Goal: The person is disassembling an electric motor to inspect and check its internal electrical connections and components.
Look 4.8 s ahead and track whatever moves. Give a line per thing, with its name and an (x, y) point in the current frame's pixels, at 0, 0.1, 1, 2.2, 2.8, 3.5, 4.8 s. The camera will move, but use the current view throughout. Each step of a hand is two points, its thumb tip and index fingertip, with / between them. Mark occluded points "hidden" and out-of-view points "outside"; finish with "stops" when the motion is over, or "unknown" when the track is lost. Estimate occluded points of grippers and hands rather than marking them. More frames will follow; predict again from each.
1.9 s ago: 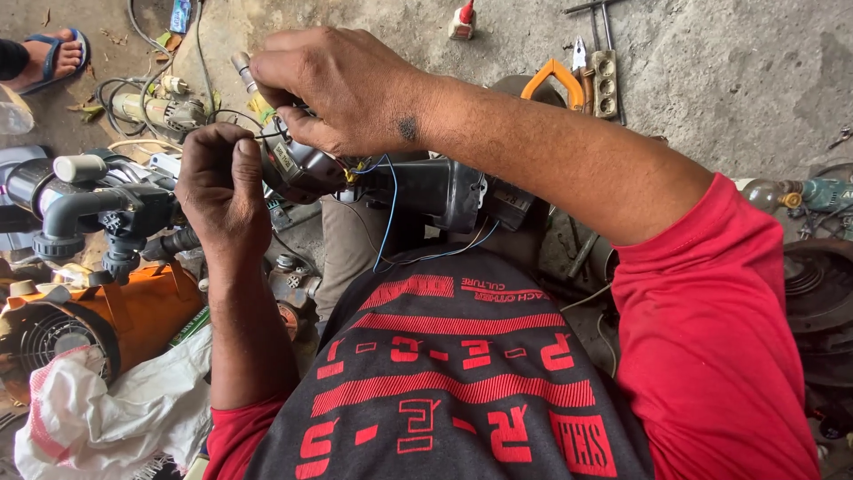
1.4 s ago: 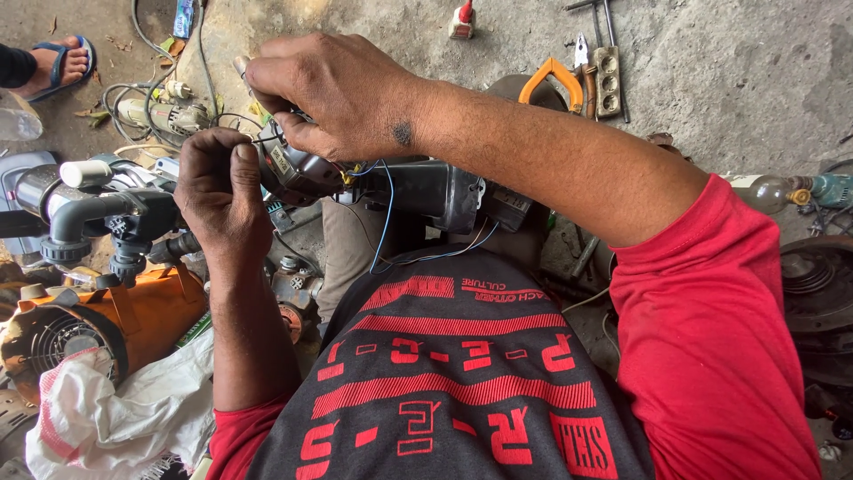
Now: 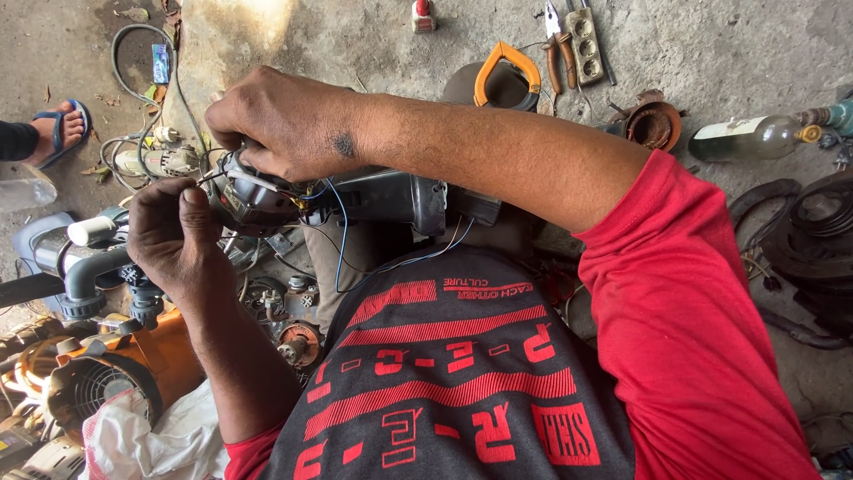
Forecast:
left hand: (188, 188)/(189, 188) (188, 188)/(188, 187) (198, 192)/(194, 191) (193, 193)/(192, 195) (195, 193)/(194, 198) (194, 193)/(194, 197) (221, 260)/(173, 216)
right hand: (249, 151)/(246, 150) (249, 152)/(253, 150) (240, 169)/(232, 168) (249, 162)/(241, 166) (249, 162)/(243, 166) (252, 162)/(244, 164) (475, 153)/(513, 81)

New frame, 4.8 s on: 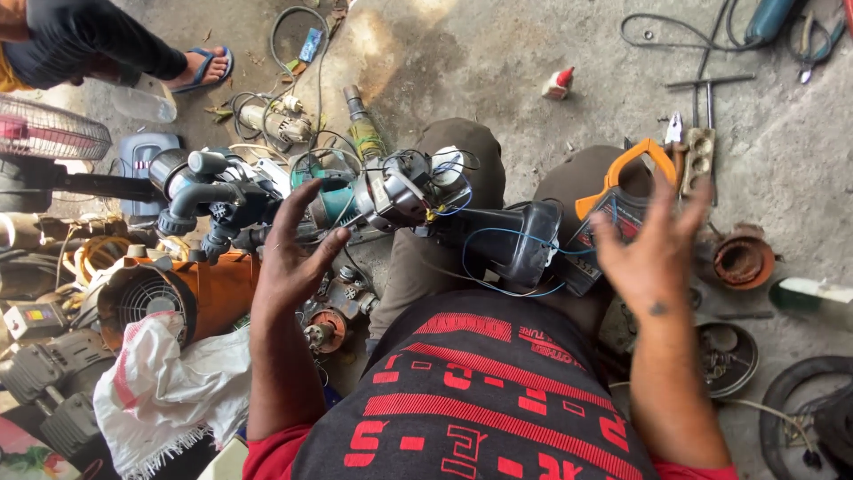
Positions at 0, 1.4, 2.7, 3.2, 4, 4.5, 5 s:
electric fan motor with black plastic stand: (446, 217) (457, 215) (446, 209) (435, 214) (441, 203) (426, 199) (436, 192)
clamp meter with orange jaws: (616, 207) (616, 207) (616, 207) (616, 207) (616, 207) (587, 328) (722, 345)
thin piece of wire: hidden hidden (499, 126) (453, 147) hidden hidden hidden
left hand: (347, 232)/(319, 179) (411, 224)/(391, 155) (402, 222)/(382, 144) (395, 187)/(392, 154) (395, 221)/(383, 137) (400, 201)/(384, 133) (408, 192)/(398, 121)
right hand: (592, 221)/(655, 173) (669, 255)/(677, 257) (522, 102)/(519, 103) (454, 124)/(458, 107) (659, 137)/(643, 142) (590, 339)/(607, 315) (691, 350)/(753, 342)

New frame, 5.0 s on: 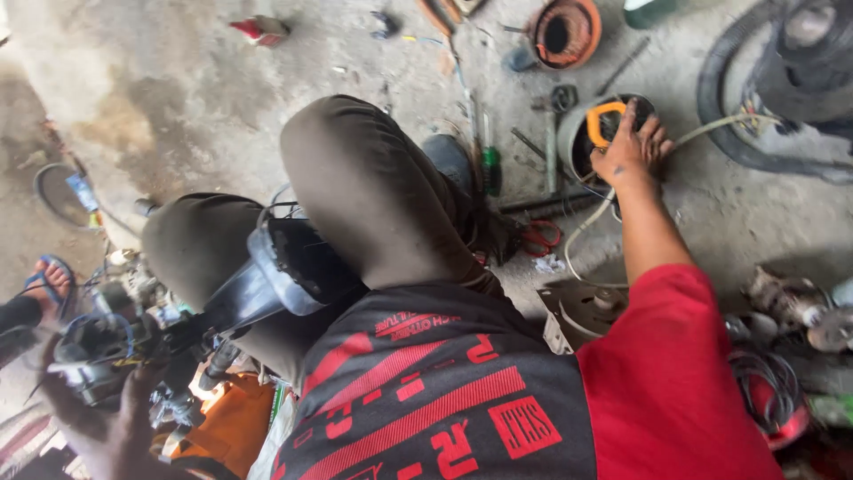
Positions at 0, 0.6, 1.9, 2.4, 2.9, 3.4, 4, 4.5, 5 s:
electric fan motor with black plastic stand: (187, 327) (161, 352) (162, 397) (227, 400) (210, 396) (201, 404) (158, 413) (171, 417) (181, 416)
clamp meter with orange jaws: (608, 133) (600, 152) stops
screwdriver with green and black handle: (490, 160) (499, 146) (335, 86) (179, 394) (156, 409) (150, 417) (165, 375) (196, 351) (179, 355)
left hand: (149, 367)/(58, 338) (56, 441)/(40, 452) (87, 437)/outside (131, 466)/(105, 420) (146, 432)/(115, 384) (144, 433)/(121, 390) (102, 423)/(79, 400) (117, 422)/(85, 407) (127, 424)/(93, 407)
right hand: (593, 154)/(636, 100) (491, 154)/(505, 148) (369, 97)/(351, 70) (198, 379)/(173, 368) (193, 387)/(167, 371) (183, 395)/(161, 378) (206, 360)/(178, 350) (192, 320)/(214, 323) (216, 338)/(190, 321)

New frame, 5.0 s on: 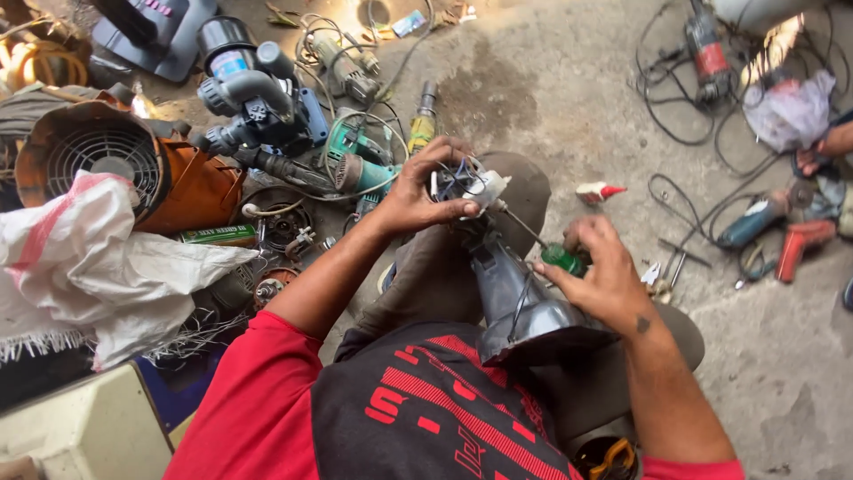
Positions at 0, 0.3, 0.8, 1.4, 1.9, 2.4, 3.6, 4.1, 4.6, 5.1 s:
electric fan motor with black plastic stand: (493, 260) (502, 255) (506, 257) (506, 259) (503, 260) (507, 257) (587, 235) (584, 252) (560, 305) (610, 320)
screwdriver with green and black handle: (556, 255) (550, 256) (543, 236) hidden hidden hidden (581, 301) (659, 268) (610, 386) (641, 374)
small flat metal link bar: hidden hidden hidden hidden hidden (514, 189) (556, 281) (556, 281) hidden hidden
left hand: (477, 212)/(471, 172) (476, 216)/(473, 173) (478, 215)/(474, 174) (477, 215)/(473, 175) (473, 217)/(470, 176) (470, 226)/(472, 180) (520, 254)/(584, 152) (535, 252)/(587, 179) (512, 312)/(565, 249) (580, 326)/(624, 260)
right hand: (543, 267)/(567, 252) (541, 264)/(544, 245) (519, 239)/(527, 241) (508, 217)/(505, 217) (516, 201)/(510, 199) (548, 171)/(536, 163) (577, 297)/(581, 297) (654, 284)/(663, 262) (607, 419)/(614, 365) (639, 395)/(646, 357)

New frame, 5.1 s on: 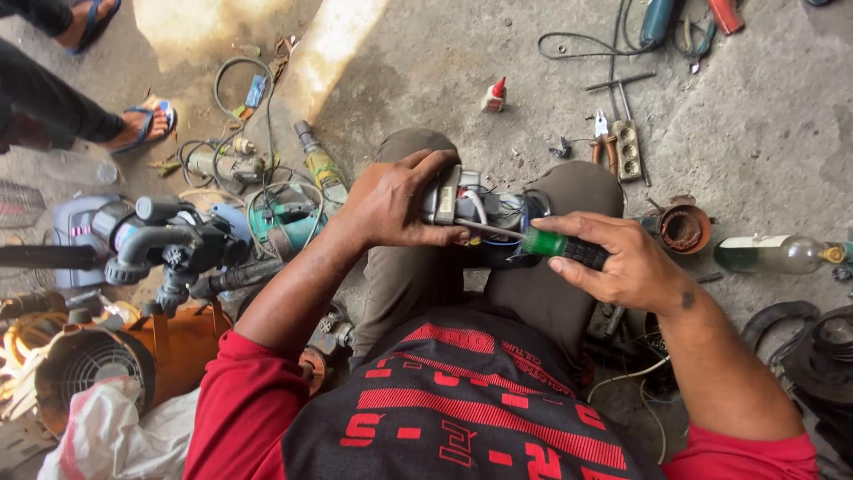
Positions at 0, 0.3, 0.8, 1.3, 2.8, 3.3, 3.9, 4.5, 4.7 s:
electric fan motor with black plastic stand: (486, 216) (485, 201) (488, 200) (466, 185) (477, 191) (483, 192) (463, 195) (453, 193) (455, 191)
screwdriver with green and black handle: (542, 241) (535, 230) (533, 239) (551, 206) (537, 186) (540, 187) (543, 199) (564, 189) (622, 202)
left hand: (465, 240)/(459, 159) (464, 227)/(459, 151) (466, 231)/(467, 152) (445, 224)/(434, 130) (424, 197)/(422, 186) (430, 197)/(427, 186) (418, 201)/(415, 189) (413, 205)/(411, 196) (416, 205)/(419, 194)
right hand: (554, 260)/(535, 224) (548, 241)/(525, 209) (524, 245)/(503, 234) (635, 192)/(585, 180) (584, 206)/(586, 166) (586, 199)/(586, 152) (593, 181)/(570, 177) (624, 185)/(625, 162) (690, 160)/(686, 143)

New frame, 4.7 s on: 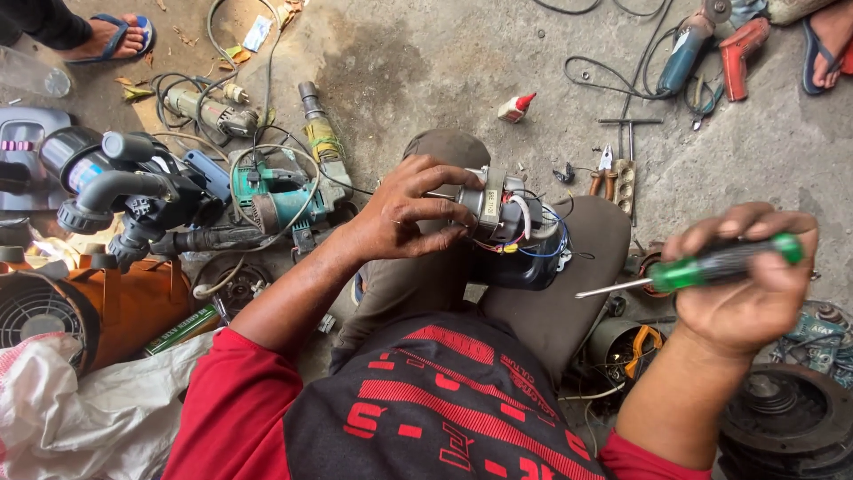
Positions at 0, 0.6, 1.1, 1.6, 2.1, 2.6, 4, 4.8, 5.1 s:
electric fan motor with black plastic stand: (513, 227) (508, 219) (523, 185) (508, 222) (529, 190) (503, 215) (489, 227) stops
screwdriver with green and black handle: (674, 275) (552, 241) (532, 239) (601, 204) (549, 211) (652, 259) (536, 258) (546, 246) (546, 237)
left hand: (469, 232)/(473, 221) (472, 217)/(472, 207) (511, 210)/(511, 200) (465, 187)/(447, 181) (491, 166)/(476, 169) (468, 252)/(463, 204) (448, 254)/(453, 211) (458, 250)/(458, 208) (451, 227)/(448, 206)
right hand: (755, 255)/(755, 238) (536, 222)/(540, 226) (516, 203)/(516, 203) (592, 202)/(592, 193) (537, 202)/(542, 199) (694, 232)/(670, 230) (570, 289)/(563, 251) (557, 270)/(585, 252) (582, 261)/(579, 228)

